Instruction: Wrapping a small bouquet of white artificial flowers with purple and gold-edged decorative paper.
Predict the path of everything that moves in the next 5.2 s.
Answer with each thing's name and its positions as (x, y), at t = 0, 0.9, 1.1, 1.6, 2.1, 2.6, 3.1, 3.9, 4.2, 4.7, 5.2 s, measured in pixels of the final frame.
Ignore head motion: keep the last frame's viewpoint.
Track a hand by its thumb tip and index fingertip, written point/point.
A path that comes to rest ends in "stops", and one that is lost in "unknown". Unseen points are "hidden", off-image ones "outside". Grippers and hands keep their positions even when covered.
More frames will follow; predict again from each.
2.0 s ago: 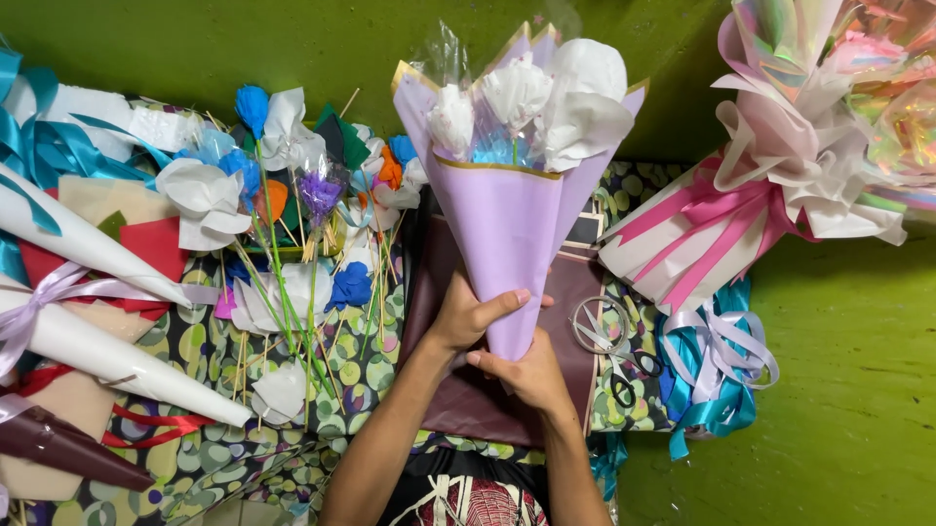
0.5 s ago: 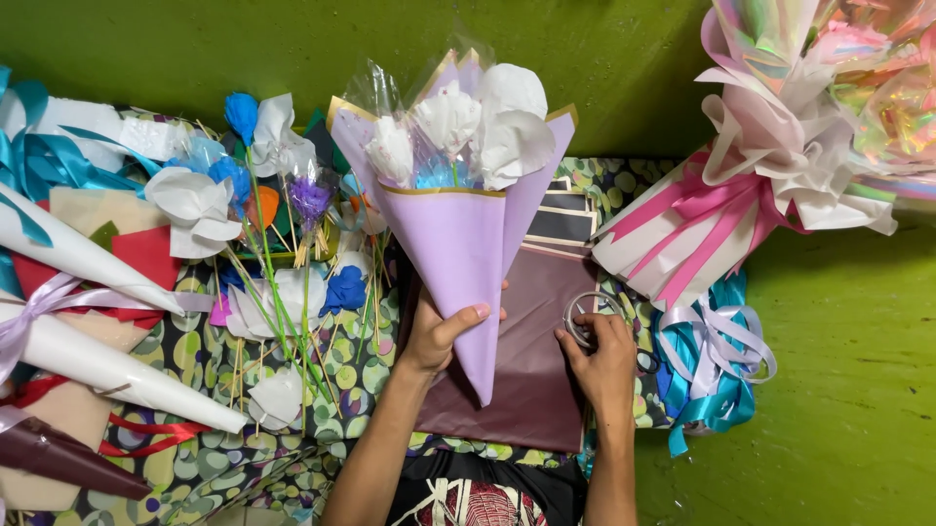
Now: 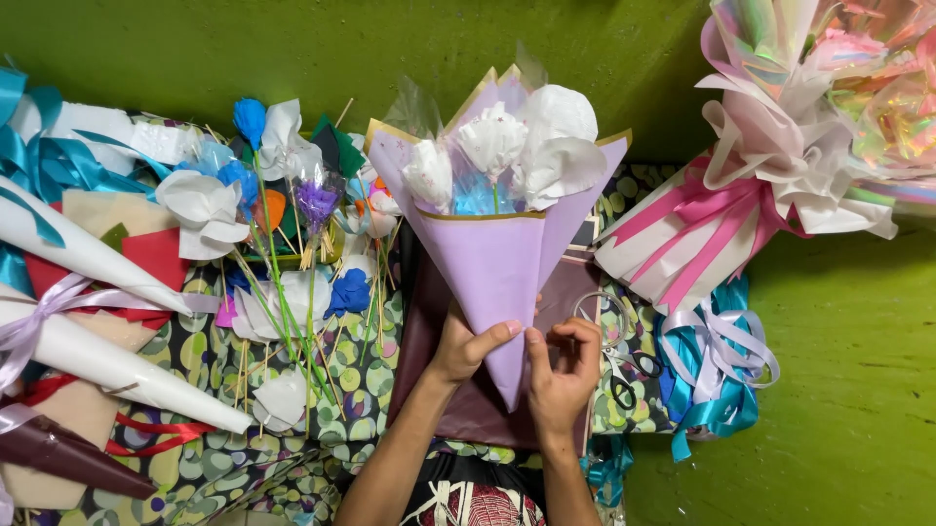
white flower bouquet in lilac gold-edged paper: (490, 234) (511, 245) (516, 251) (495, 238) (520, 246) (520, 255) (516, 254) (504, 254) (507, 257) (531, 253) (520, 240)
left hand: (527, 327)/(521, 292) (535, 353)/(551, 307) (539, 359)/(541, 306) (516, 335)/(523, 303) (524, 338)/(519, 288) (525, 348)/(518, 294) (529, 348)/(520, 305) (516, 355)/(518, 301) (521, 356)/(520, 312) (533, 347)/(528, 301) (526, 335)/(529, 288)
right hand: (530, 330)/(550, 326) (499, 367)/(533, 320) (503, 368)/(543, 320) (538, 331)/(548, 317) (576, 327)/(572, 327) (568, 313)/(576, 315) (563, 305)/(567, 304) (559, 299)/(564, 298) (564, 298)/(567, 298) (551, 303)/(558, 300) (545, 347)/(553, 327)

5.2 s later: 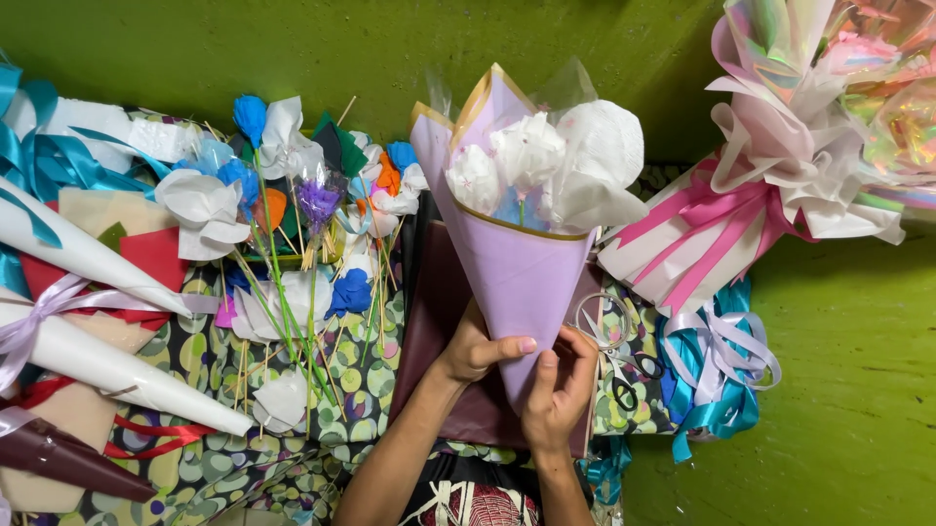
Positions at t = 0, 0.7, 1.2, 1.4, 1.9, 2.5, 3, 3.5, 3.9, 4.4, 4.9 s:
white flower bouquet in lilac gold-edged paper: (526, 244) (532, 236) (539, 238) (554, 244) (579, 254) (545, 253) (497, 240) (519, 249) (539, 271) (527, 280) (513, 269)
left hand: (532, 342)/(535, 293) (532, 332)/(530, 288) (527, 331)/(526, 294) (528, 338)/(502, 291) (537, 325)/(519, 287) (515, 320)/(485, 266) (533, 317)/(501, 269) (550, 333)/(507, 272) (549, 351)/(520, 279) (527, 361)/(513, 291) (521, 347)/(514, 303)
right hand: (551, 353)/(559, 332) (563, 342)/(560, 320) (561, 339)/(560, 319) (563, 345)/(562, 320) (561, 327)/(552, 305) (525, 361)/(535, 321) (527, 330)/(553, 313) (569, 310)/(550, 298) (570, 305)/(560, 302) (535, 310)/(561, 291) (566, 302)/(552, 292)

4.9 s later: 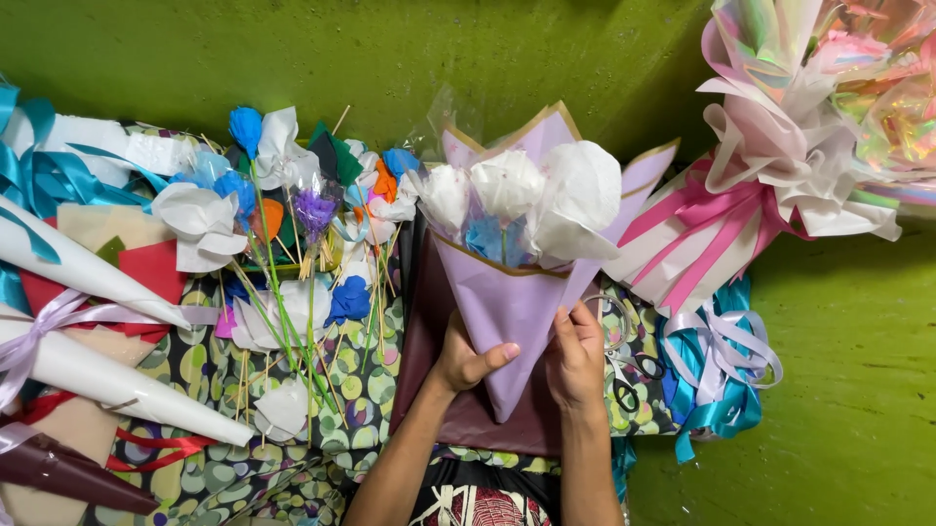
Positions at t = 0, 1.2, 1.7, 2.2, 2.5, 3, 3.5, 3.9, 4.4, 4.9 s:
white flower bouquet in lilac gold-edged paper: (509, 270) (502, 270) (495, 269) (486, 262) (479, 265) (487, 280) (495, 285) (504, 282) (508, 282) (525, 287)
left hand: (519, 349)/(510, 304) (518, 347)/(504, 290) (522, 350)/(508, 296) (517, 337)/(499, 285) (507, 339)/(498, 295) (516, 351)/(515, 319) (529, 360)/(522, 330) (523, 355)/(515, 322) (528, 353)/(518, 317) (536, 366)/(536, 307)
right hand: (562, 302)/(548, 292) (543, 330)/(550, 323) (531, 331)/(531, 332) (561, 318)/(561, 327) (595, 311)/(594, 293) (546, 319)/(591, 300) (537, 323)/(571, 314) (525, 335)/(548, 319) (558, 340)/(551, 334) (549, 346)/(561, 311)

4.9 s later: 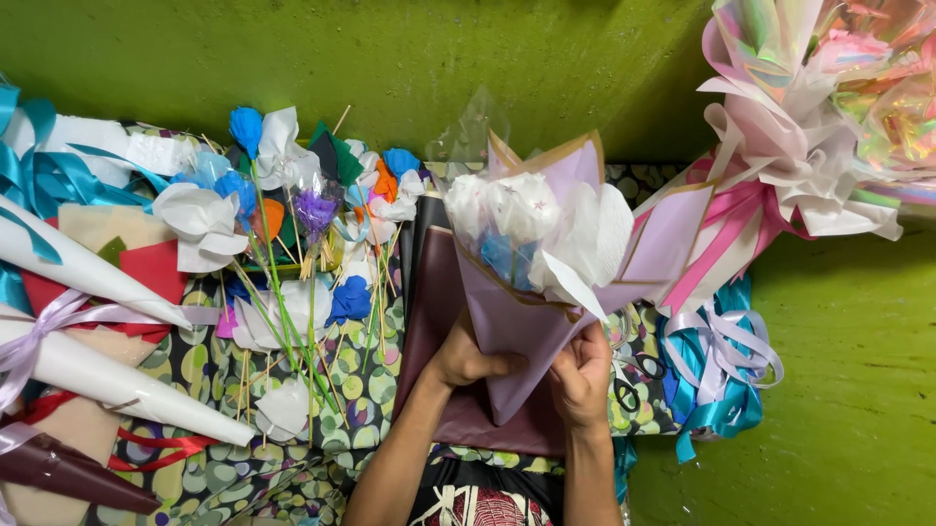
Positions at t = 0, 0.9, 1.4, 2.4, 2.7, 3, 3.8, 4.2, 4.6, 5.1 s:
white flower bouquet in lilac gold-edged paper: (526, 288) (524, 294) (529, 309) (529, 294) (530, 286) (539, 283) (547, 294) (551, 298) (542, 295) (520, 261)
left hand: (537, 366)/(537, 308) (514, 376)/(537, 319) (523, 384)/(528, 329) (520, 360)/(522, 328) (525, 352)/(527, 317) (526, 356)/(529, 308) (532, 364)/(534, 321) (529, 370)/(538, 315) (535, 365)/(537, 313) (521, 329)/(512, 295)
right hand: (550, 346)/(562, 311) (577, 334)/(598, 296) (582, 328)/(614, 298) (541, 343)/(575, 303) (532, 343)/(560, 310) (528, 339)/(553, 312) (559, 320)/(556, 311) (543, 318)/(548, 307) (548, 319)/(571, 325) (545, 326)/(554, 315)

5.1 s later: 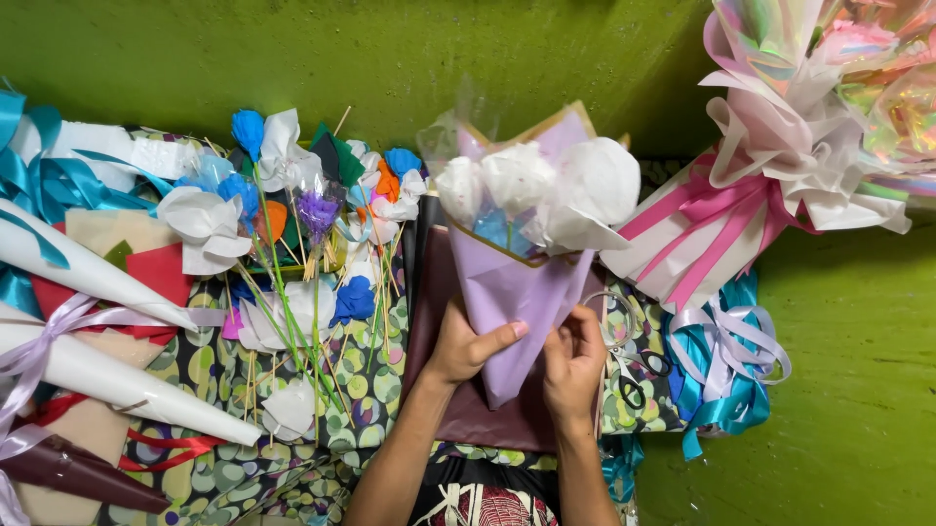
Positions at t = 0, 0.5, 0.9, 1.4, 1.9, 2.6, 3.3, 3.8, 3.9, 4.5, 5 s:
white flower bouquet in lilac gold-edged paper: (522, 260) (477, 236) (471, 238) (470, 247) (466, 241) (459, 237) (443, 235) (441, 235) (445, 238) (448, 232) (468, 243)
left hand: (524, 329)/(514, 295) (512, 306)/(486, 253) (495, 315)/(477, 263) (489, 328)/(486, 278) (486, 323)/(481, 274) (476, 318)/(472, 266) (469, 312)/(458, 259) (471, 309)/(461, 258) (475, 309)/(463, 260) (480, 300)/(465, 251) (509, 319)/(503, 274)
right hand: (548, 326)/(557, 314) (528, 331)/(536, 318) (518, 336)/(531, 324) (525, 325)/(528, 328) (522, 325)/(530, 324) (528, 336)/(533, 322) (515, 349)/(522, 324) (537, 322)/(533, 326) (537, 317)/(530, 328) (512, 334)/(525, 319) (479, 349)/(499, 321)

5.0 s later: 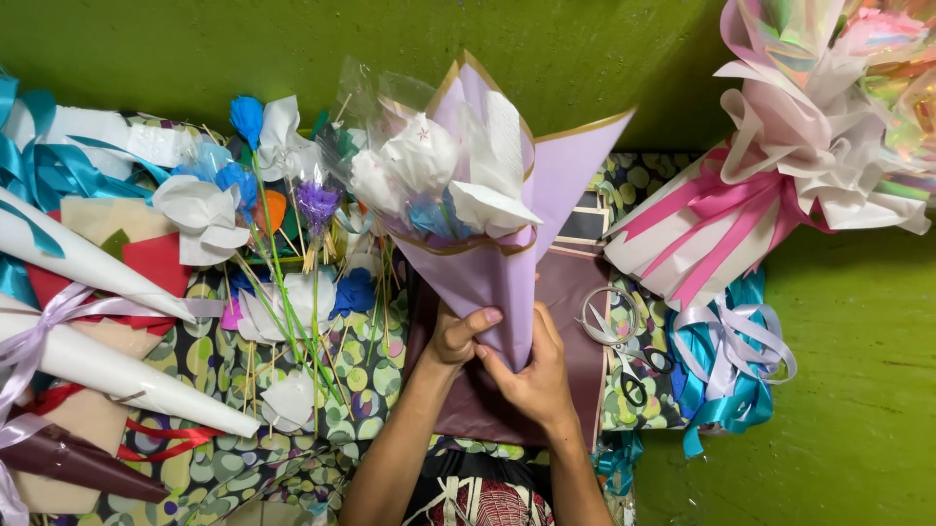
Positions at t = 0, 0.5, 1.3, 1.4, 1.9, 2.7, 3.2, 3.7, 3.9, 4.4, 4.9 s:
white flower bouquet in lilac gold-edged paper: (471, 237) (472, 240) (503, 220) (500, 216) (513, 225) (503, 212) (495, 211) (511, 212) (507, 209) (525, 215) (511, 228)
left hand: (512, 316)/(506, 270) (507, 320)/(505, 269) (520, 304)/(509, 270) (523, 301)/(508, 265) (529, 304)/(518, 260) (512, 294)/(527, 274) (507, 296)/(519, 283) (516, 291)/(483, 241) (534, 302)/(486, 259) (539, 334)/(512, 255) (525, 328)/(519, 262)
right hand: (481, 345)/(502, 317) (512, 341)/(538, 310) (483, 340)/(527, 280) (472, 352)/(525, 272) (487, 365)/(490, 348) (493, 354)/(517, 325) (490, 355)/(522, 293) (521, 313)/(526, 284) (512, 303)/(523, 290) (483, 337)/(522, 284) (583, 319)/(520, 286)

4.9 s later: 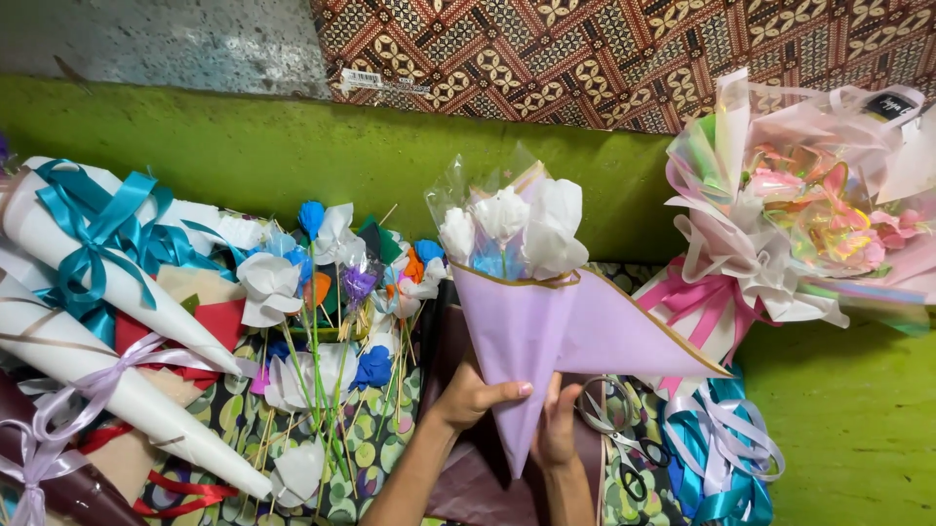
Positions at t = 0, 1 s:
right hand: (578, 387)/(524, 359) (524, 361)/(528, 366)

